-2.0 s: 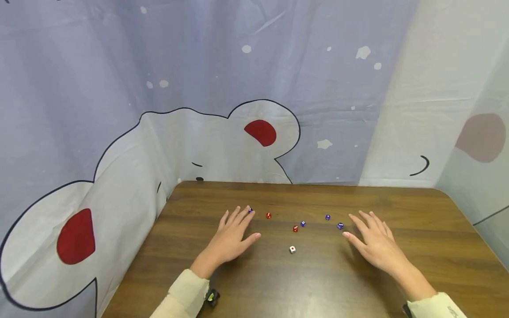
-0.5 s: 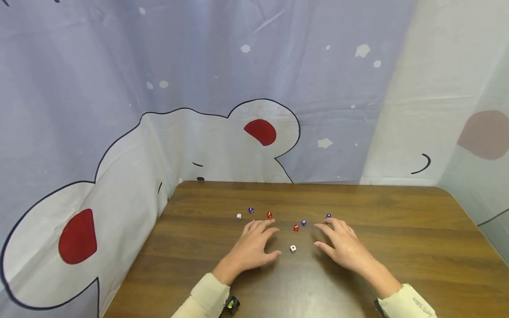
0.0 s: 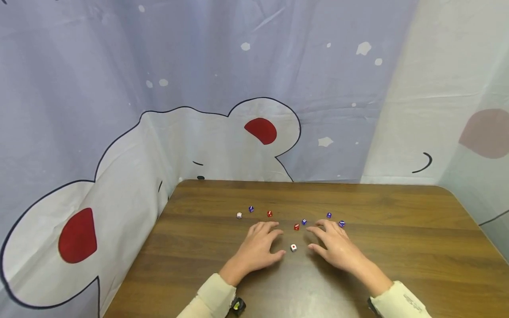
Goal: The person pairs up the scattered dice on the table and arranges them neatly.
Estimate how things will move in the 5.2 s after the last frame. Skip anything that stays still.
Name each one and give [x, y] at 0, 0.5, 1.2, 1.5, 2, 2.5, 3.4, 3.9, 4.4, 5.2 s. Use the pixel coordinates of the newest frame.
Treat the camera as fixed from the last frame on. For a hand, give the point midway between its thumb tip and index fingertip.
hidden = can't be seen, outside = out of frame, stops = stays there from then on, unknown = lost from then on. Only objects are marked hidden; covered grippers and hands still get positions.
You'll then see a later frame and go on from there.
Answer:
white die with one red pip on top: [293, 247] [293, 247] [293, 247] [294, 247] [295, 251] [298, 261] [300, 276] stops
left hand: [281, 241] [285, 245] [289, 247] [289, 247] [290, 250] [292, 260] [295, 276] [292, 274] [263, 242] [237, 215]
right hand: [304, 236] [297, 242] [291, 246] [291, 246] [292, 250] [295, 260] [298, 276] stops

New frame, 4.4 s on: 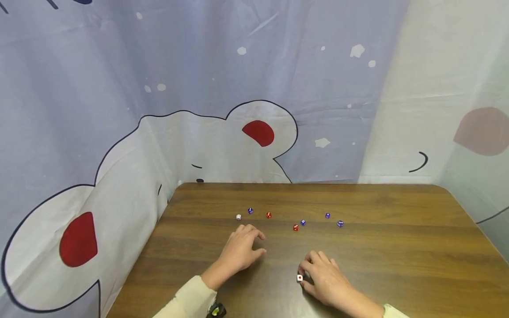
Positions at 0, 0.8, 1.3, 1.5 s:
left hand: [262, 243] [236, 217] stops

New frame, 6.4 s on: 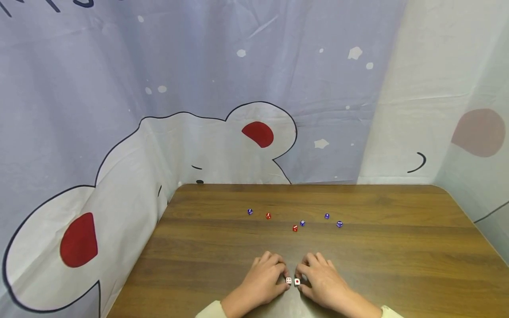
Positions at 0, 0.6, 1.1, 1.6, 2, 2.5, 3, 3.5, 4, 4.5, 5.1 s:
right hand: [295, 281] [295, 282] [294, 283] [294, 283] [302, 259] [316, 236] [327, 226] [334, 223] [335, 224] [335, 226] [333, 230]

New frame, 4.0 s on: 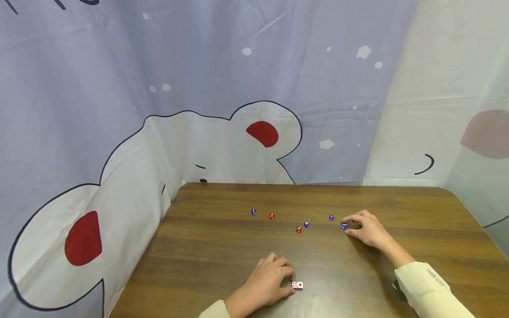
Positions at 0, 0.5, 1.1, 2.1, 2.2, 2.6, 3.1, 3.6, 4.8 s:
blue die: [344, 226] [344, 227] [341, 231] [329, 242] [327, 243] [322, 248] [317, 253] [312, 255] [303, 262]
left hand: [292, 286] [292, 286] [292, 285] [291, 285] [291, 286] [291, 285] [291, 286] [289, 285] [273, 260]
right hand: [339, 226] [340, 228] [337, 232] [325, 243] [324, 244] [319, 248] [314, 253] [309, 255] [301, 262]

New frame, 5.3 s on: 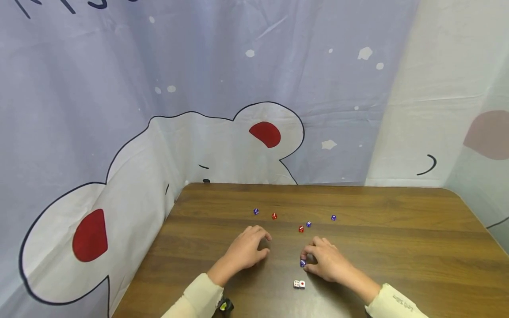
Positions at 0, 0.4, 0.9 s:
left hand: [267, 244] [256, 224] [252, 211]

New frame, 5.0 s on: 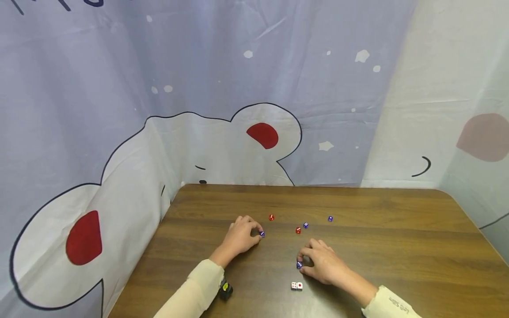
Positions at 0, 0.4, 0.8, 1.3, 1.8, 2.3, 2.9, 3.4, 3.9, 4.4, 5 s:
blue die: [262, 234] [267, 240] [272, 247] [279, 254] [286, 262] [291, 264] stops
left hand: [259, 234] [264, 240] [269, 247] [276, 254] [283, 260] [287, 263] stops
right hand: [297, 264] [297, 266] [297, 266] [296, 265] [296, 265] [295, 264] [296, 265] [296, 264] [305, 244] [311, 231] [320, 223]

